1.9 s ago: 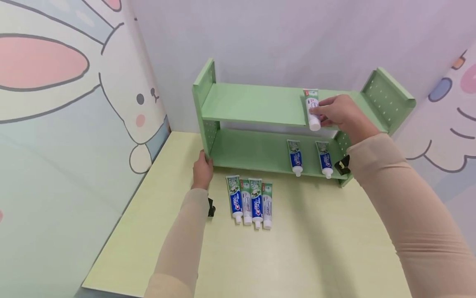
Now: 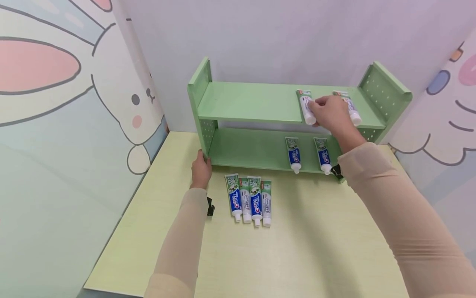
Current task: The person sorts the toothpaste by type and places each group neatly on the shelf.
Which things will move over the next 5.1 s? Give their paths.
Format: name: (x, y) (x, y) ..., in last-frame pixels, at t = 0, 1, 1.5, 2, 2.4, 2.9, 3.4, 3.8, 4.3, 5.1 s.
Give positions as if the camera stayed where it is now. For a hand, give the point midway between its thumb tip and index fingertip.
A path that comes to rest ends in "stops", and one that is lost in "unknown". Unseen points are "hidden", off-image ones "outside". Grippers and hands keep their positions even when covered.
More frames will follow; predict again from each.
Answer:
right hand: (313, 99) (321, 109) (317, 126) (309, 141) (299, 154) (287, 170) (277, 184) (273, 193) (271, 200) (269, 208)

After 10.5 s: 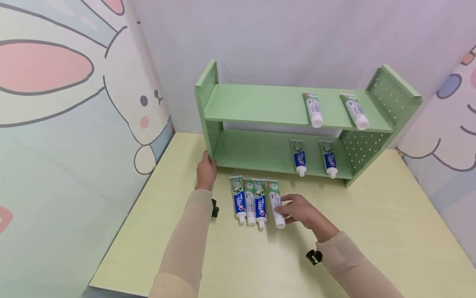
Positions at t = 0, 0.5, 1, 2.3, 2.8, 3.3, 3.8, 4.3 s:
white and green toothpaste tube: (276, 204) (276, 203) (277, 201) (278, 194) (277, 191) (277, 189) (278, 186) (277, 180)
right hand: (279, 208) (279, 207) (280, 205) (282, 199) (281, 196) (281, 193) (281, 190) (282, 184)

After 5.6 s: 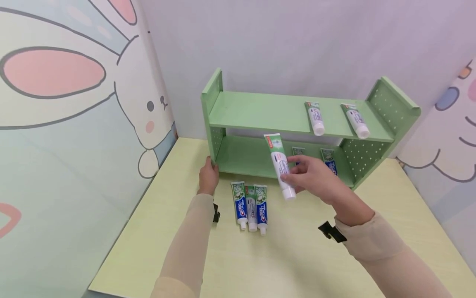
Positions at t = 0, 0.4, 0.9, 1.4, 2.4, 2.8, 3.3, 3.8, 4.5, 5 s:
white and green toothpaste tube: (280, 166) (281, 156) (280, 143) (280, 130) (282, 118) stops
right hand: (286, 169) (285, 159) (284, 143) (284, 130) (285, 118) (284, 117) stops

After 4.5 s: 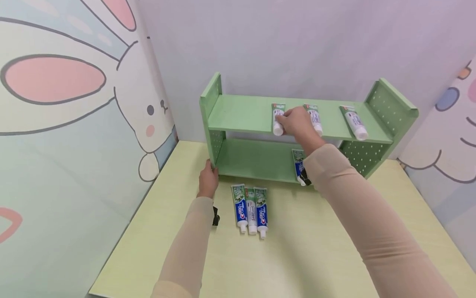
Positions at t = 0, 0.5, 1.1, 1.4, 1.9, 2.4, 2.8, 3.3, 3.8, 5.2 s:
right hand: (280, 117) (281, 116) (282, 117) (281, 120) (283, 126) (280, 142) (277, 153) (271, 166) (268, 178) (265, 207)

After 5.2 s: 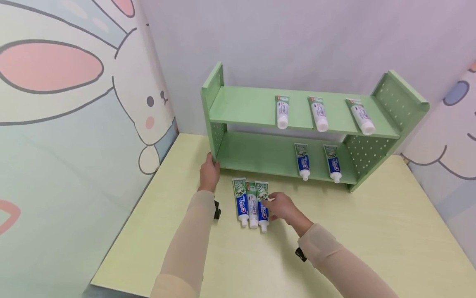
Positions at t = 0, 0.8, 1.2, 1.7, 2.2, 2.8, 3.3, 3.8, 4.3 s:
blue and green Crest toothpaste tube: (263, 207) (263, 206) (263, 206) (265, 205) (268, 205) (268, 197) (273, 184) (275, 173) (278, 168)
right hand: (267, 202) (265, 212) (263, 213) (266, 212) (270, 211) (272, 201) (276, 187) (279, 175) (281, 170)

